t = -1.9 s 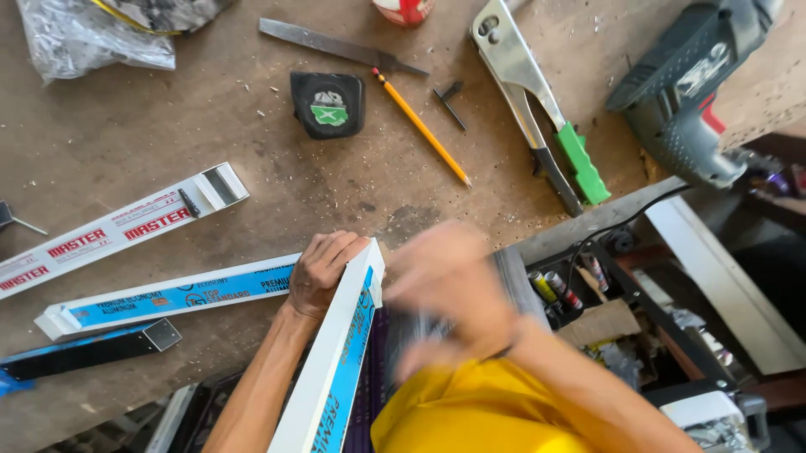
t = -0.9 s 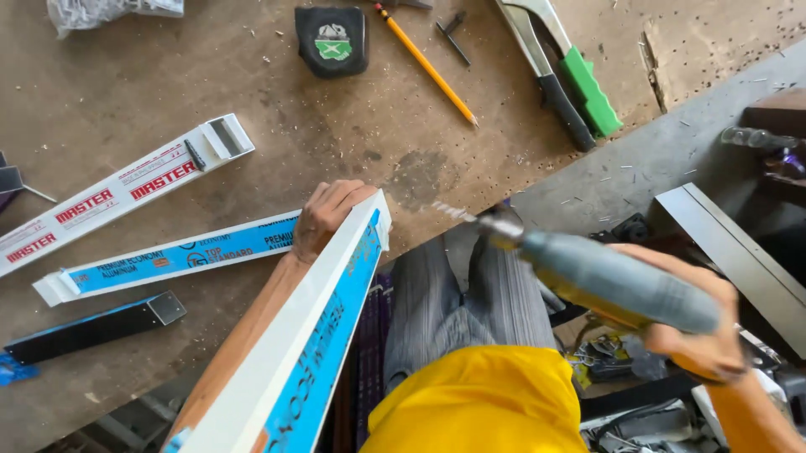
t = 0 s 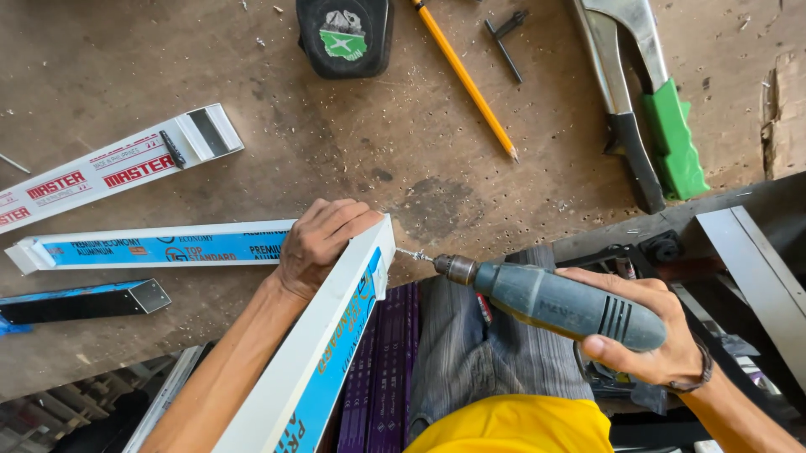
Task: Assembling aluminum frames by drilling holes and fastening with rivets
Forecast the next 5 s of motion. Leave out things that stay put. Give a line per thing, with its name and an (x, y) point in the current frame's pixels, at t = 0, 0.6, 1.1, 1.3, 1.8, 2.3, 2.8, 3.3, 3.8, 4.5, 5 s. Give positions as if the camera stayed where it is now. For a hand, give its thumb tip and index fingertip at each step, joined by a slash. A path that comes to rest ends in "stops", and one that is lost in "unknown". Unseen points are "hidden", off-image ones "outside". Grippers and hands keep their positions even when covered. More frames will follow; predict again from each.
gray electric drill: (560, 302) (554, 295) (557, 255) (556, 253) (554, 252) (552, 251) (554, 250) (550, 258) stops
white aluminum frame corner with blue film: (350, 283) (353, 280) (357, 260) (356, 257) (358, 254) stops
right hand: (585, 344)/(565, 277) (577, 338)/(560, 270) (592, 285)/(553, 241) (592, 284)/(555, 240) (590, 287)/(551, 242) (585, 288)/(543, 242) (587, 289)/(546, 242) (585, 309)/(544, 249) (584, 305)/(544, 248) (585, 311)/(544, 254) (579, 313)/(538, 255)

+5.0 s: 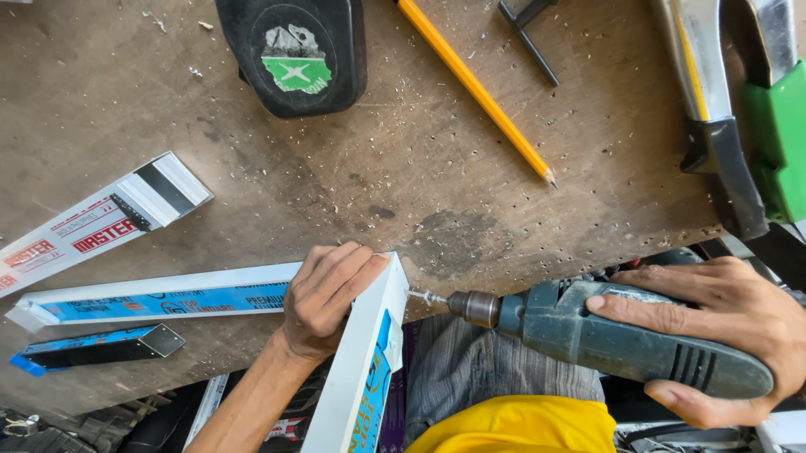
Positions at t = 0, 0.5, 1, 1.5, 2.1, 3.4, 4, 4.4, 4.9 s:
gray electric drill: (620, 337) (621, 335) (619, 318) (622, 336) (619, 333) (619, 338) (612, 339) (583, 331) (589, 334)
right hand: (659, 384)/(597, 303) (658, 384)/(594, 300) (657, 361)/(592, 280) (654, 383)/(590, 297) (648, 380)/(588, 300) (654, 396)/(595, 315) (648, 394)/(591, 316) (623, 384)/(570, 295) (628, 402)/(578, 309)

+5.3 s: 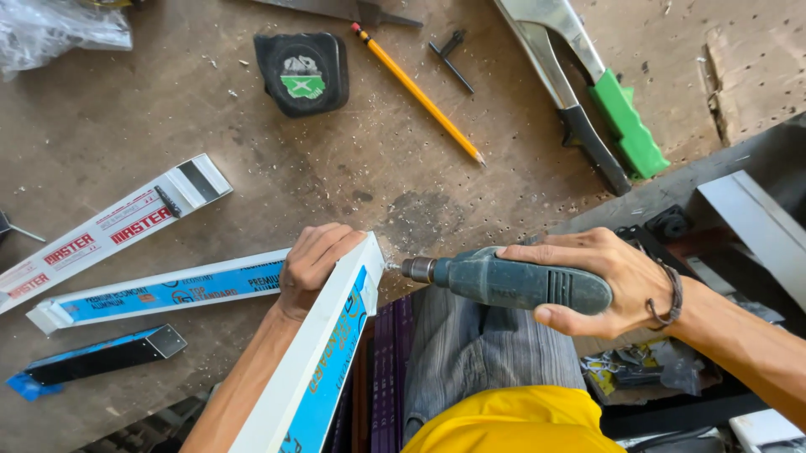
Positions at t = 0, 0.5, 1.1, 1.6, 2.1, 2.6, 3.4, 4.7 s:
gray electric drill: (516, 281) (746, 346) outside outside stops
rivet gun with green handle: (582, 86) (582, 86) (582, 86) (554, 31) (585, 197) (517, 208) (471, 152) (444, 93)
white aluminum frame corner with blue film: (346, 283) (343, 296) (353, 289) (372, 278) (354, 290) stops
clear plastic bag of rivets: (57, 28) (57, 28) (57, 28) (57, 28) (57, 28) outside (219, 97) (222, 95)
left hand: (355, 256)/(360, 236) (358, 255)/(357, 235) (374, 272)/(362, 239) (371, 272)/(366, 239) (192, 195)/(181, 164) outside/(95, 29) (259, 155)/(256, 143) (280, 129)/(251, 108)
right hand: (538, 312)/(503, 251) (724, 451)/(786, 290) (651, 89)/outside (540, 102)/(593, 8) (552, 213)/(577, 240) (506, 245)/(528, 241) (375, 139)/(376, 89) (254, 65)/(249, 40)

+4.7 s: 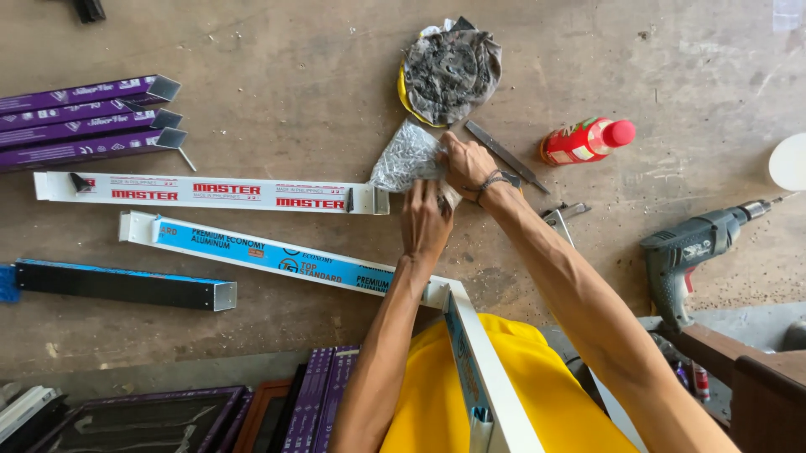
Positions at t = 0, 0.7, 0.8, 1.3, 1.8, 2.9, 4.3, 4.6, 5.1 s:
rivet gun with green handle: (560, 229) (560, 229) (560, 229) (560, 229) (560, 229) (560, 229) (570, 260) (608, 299) (587, 259)
clear plastic bag of rivets: (409, 161) (406, 161) (409, 160) (412, 165) (421, 159) (418, 148) (347, 111) stops
small pile of loose rivets: hidden hidden hidden (437, 229) (442, 248) (435, 262) (433, 245) stops
single rivet: hidden hidden hidden hidden hidden hidden hidden (495, 185) (575, 165)
left hand: (446, 199)/(438, 181) (445, 206)/(438, 188) (445, 209)/(440, 197) (441, 247)/(445, 243) (407, 185)/(401, 172) (377, 124)/(373, 125) (455, 215)/(455, 211) (491, 194)/(497, 183) (567, 161)/(569, 145)
right hand: (440, 158)/(443, 145) (437, 157)/(437, 145) (438, 156)/(437, 144) (433, 144)/(435, 134) (448, 139)/(450, 126) (409, 216)/(392, 200) (566, 291)/(585, 274) (588, 300)/(585, 318) (589, 291)/(564, 287)

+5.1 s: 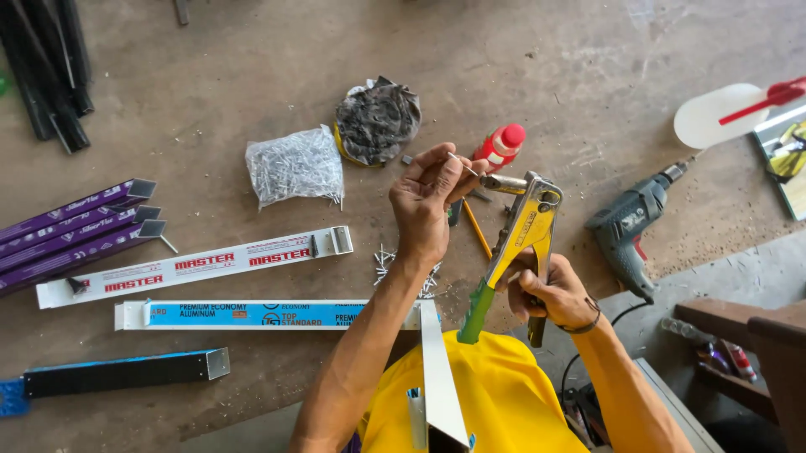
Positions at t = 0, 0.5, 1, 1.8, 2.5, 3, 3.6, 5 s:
rivet gun with green handle: (520, 245) (496, 214) (490, 188) (563, 346) (495, 369) (491, 365) (479, 362) (471, 365)
white aluminum frame corner with blue film: (428, 325) (428, 325) (428, 325) (396, 331) (415, 329) (420, 332) (419, 328) (427, 323)
single rivet: (463, 165) (430, 139) (433, 108) (525, 273) (445, 324) (445, 322) hidden hidden
left hand: (455, 163)/(454, 151) (473, 182)/(418, 134) (497, 172)/(422, 102) (425, 306)/(416, 287) (431, 316)/(436, 301) (434, 309)/(436, 299) stops
right hand: (522, 272)/(503, 274) (477, 254)/(472, 254) (452, 240)/(452, 239) (541, 353)/(555, 364) (482, 387)/(500, 399) (475, 376)/(496, 392) (465, 371)/(484, 388) (474, 391)/(473, 378)

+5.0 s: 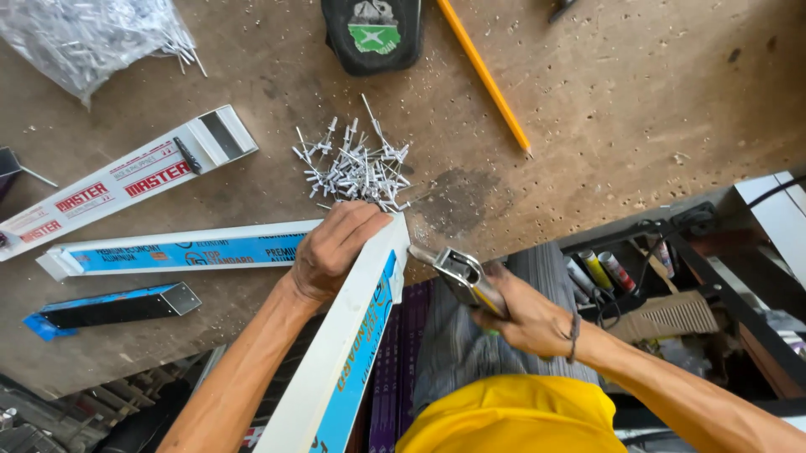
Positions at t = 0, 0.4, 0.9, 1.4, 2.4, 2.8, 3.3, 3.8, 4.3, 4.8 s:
rivet gun with green handle: (476, 287) (474, 285) (472, 289) (477, 292) (493, 289) (489, 270) (685, 346) (666, 71) outside outside
white aluminum frame corner with blue film: (373, 271) (377, 259) (380, 261) (380, 263) (372, 276) (363, 303) (352, 312) (363, 295) (378, 289) (366, 341)
left hand: (383, 235)/(392, 215) (379, 235)/(391, 213) (380, 232)/(391, 213) (380, 231)/(390, 213) (382, 235)/(388, 217) (383, 241)/(387, 222) (378, 251)/(385, 226) (373, 215)/(386, 214) (399, 261)/(390, 221) (383, 287)/(376, 252)
right hand: (481, 320)/(482, 299) (445, 318)/(466, 318) (457, 320)/(472, 319) (456, 311)/(478, 317) (512, 325)/(472, 317) (462, 303)/(477, 311) (676, 329)/(683, 313) (621, 130)/(628, 116) (773, 48)/outside outside

